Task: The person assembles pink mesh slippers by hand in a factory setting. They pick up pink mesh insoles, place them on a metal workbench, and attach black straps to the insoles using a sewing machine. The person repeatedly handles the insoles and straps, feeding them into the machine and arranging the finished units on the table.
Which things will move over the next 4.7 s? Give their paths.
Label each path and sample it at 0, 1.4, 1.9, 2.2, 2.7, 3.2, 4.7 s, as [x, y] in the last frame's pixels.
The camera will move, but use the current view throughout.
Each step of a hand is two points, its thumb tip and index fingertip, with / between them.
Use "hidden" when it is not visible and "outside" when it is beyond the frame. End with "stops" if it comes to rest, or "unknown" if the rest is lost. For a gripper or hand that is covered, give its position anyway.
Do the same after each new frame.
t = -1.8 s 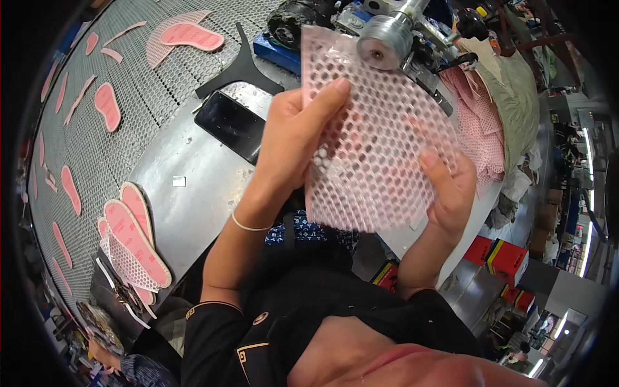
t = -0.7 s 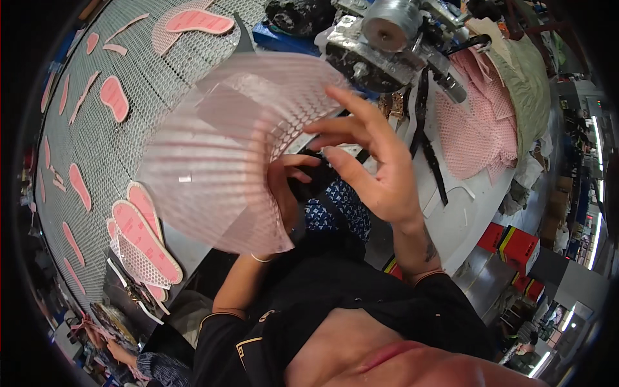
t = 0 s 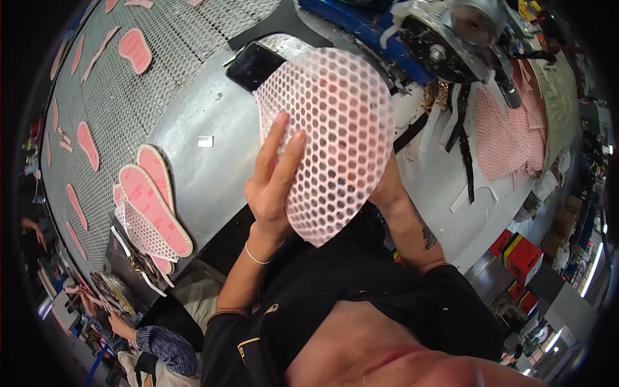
pink mesh slipper upper: [329, 140] [145, 34] [183, 51] [179, 49] [172, 10] stops
pink insole with white rim: [135, 50] [87, 118] [166, 37] [166, 45] [121, 53] [172, 20] [166, 35]
left hand: [310, 160]/[304, 130] [100, 128]/[80, 148] [174, 60]/[138, 57] [169, 66]/[136, 55] [138, 59]/[104, 68] [176, 41]/[142, 30] [398, 150]/[404, 134]
right hand: [335, 169]/[339, 109] [180, 13]/[163, 30] [187, 51]/[192, 53] [169, 38]/[174, 47] [173, 162]/[168, 147] [307, 197]/[295, 178] [515, 203]/[527, 191]

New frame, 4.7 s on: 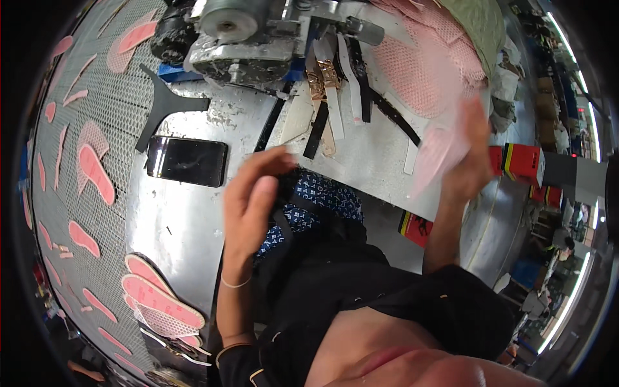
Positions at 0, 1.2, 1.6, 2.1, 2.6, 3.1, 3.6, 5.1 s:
pink mesh slipper upper: [440, 150] [326, 113] [356, 129] [348, 125] [263, 137] [200, 153] [171, 179] [64, 227]
pink insole with white rim: [84, 238] [84, 238] [84, 238] [84, 238] [84, 238] [84, 238] [84, 238] [94, 287]
left hand: [272, 178]/[282, 153] [206, 123]/[250, 126] [263, 121]/[298, 125] [206, 97]/[249, 98] [238, 206]/[251, 192] [188, 186]/[226, 201] [170, 284]/[160, 253] [111, 284]/[98, 296]
right hand: [448, 139]/[453, 119] [385, 131]/[367, 107] [404, 157]/[387, 126] [388, 152]/[375, 120] [280, 114]/[280, 103] [259, 178]/[244, 164] [178, 224]/[158, 195] [53, 221]/[53, 218]

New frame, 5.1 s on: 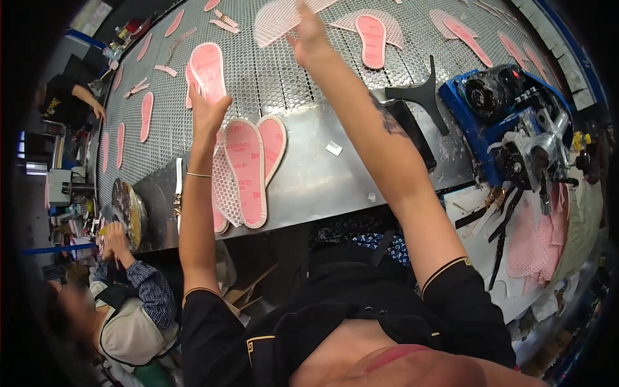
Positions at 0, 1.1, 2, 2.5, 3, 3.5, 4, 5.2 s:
pink mesh slipper upper: [288, 17] [369, 39] stops
pink insole with white rim: [208, 74] [386, 50] stops
pink mesh slipper upper: hidden [528, 243] [490, 241] [511, 233] [493, 211] [511, 239] [493, 183] [438, 197]
left hand: [230, 96]/[195, 83] [433, 124]/[437, 94] [521, 212]/[516, 223] [533, 185]/[529, 204] [511, 162]/[509, 179] [543, 192]/[527, 215] [515, 155]/[508, 174] [448, 196]/[461, 171]
right hand: [299, 0]/[287, 1] [527, 244]/[532, 247] [507, 272]/[511, 255] [524, 268]/[527, 256] [529, 240]/[526, 228] [532, 270]/[534, 254] [535, 211]/[529, 201] [439, 219]/[451, 189]

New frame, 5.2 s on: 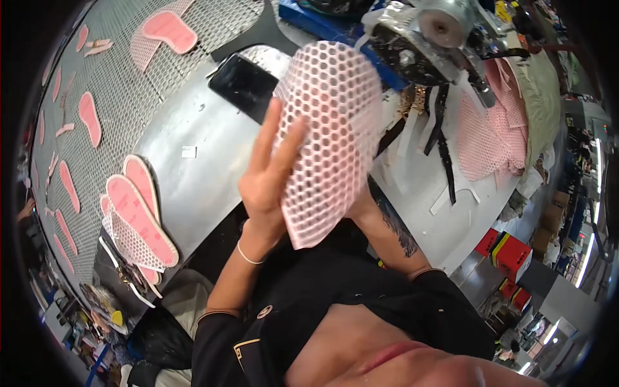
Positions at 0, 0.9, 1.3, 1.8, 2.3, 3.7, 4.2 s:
pink mesh slipper upper: [327, 135] [303, 111] [267, 92] [113, 68] [123, 71] stops
pink insole with white rim: [90, 118] [90, 118] [90, 118] [73, 137] [110, 98] [173, 38] [173, 38]
left hand: [303, 151]/[296, 114] [284, 176]/[257, 119] [106, 106]/[90, 104] [91, 139]/[71, 160] [119, 113]/[86, 124] [256, 98]/[217, 73] [255, 99]/[217, 75]
right hand: [309, 182]/[309, 137] [295, 131]/[273, 108] [287, 83]/[239, 80] [111, 60]/[94, 72] [203, 190]/[189, 188] [462, 66]/[469, 54] [470, 76]/[475, 65]

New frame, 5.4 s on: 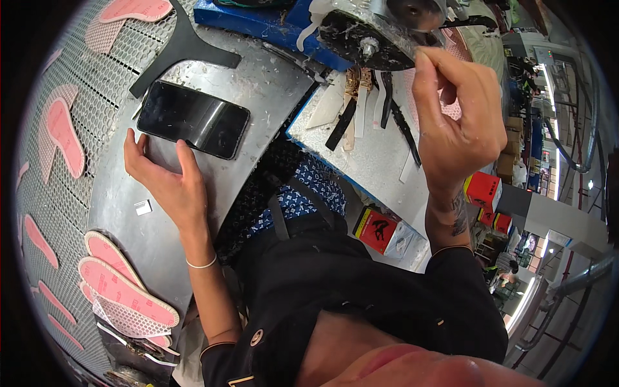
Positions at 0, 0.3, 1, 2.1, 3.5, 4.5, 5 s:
right hand: [425, 60]/[427, 53] [406, 58]/[416, 45] [421, 63]/[432, 49] [424, 62]/[427, 45] [496, 134]/[491, 128] [456, 177]/[452, 178] [422, 104]/[426, 96]

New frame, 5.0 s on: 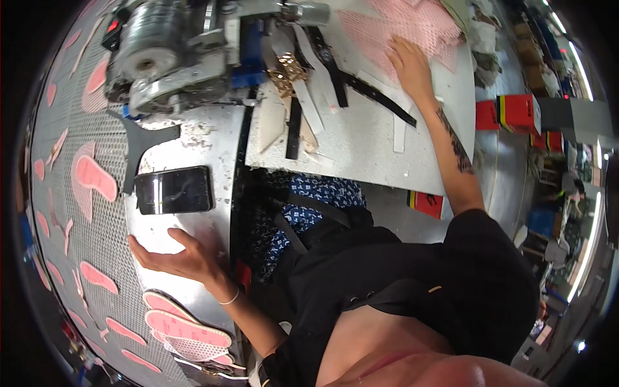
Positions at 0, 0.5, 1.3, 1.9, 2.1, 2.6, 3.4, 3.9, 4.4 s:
pink mesh slipper upper: [387, 41] [350, 153] [296, 152] [303, 157] [285, 177] [197, 261] [191, 264] [177, 295] [177, 295]
thin dark blade tool: hidden hidden hidden hidden hidden [220, 105] [264, 164] [227, 208] [235, 204]
left hand: [167, 228]/[131, 237] [268, 179]/[300, 151] [258, 157]/[279, 145] [246, 129]/[281, 147] [232, 152]/[266, 167] [156, 274]/[162, 262] [161, 274]/[156, 272] [205, 239]/[197, 220] [191, 230]/[206, 220]
right hand: [391, 53]/[390, 42] [394, 162]/[382, 164] [366, 163]/[356, 132] [385, 158]/[370, 131] [398, 152]/[372, 132] [235, 124]/[230, 107] [246, 179]/[255, 177] [251, 250]/[251, 244] [262, 231]/[260, 230]

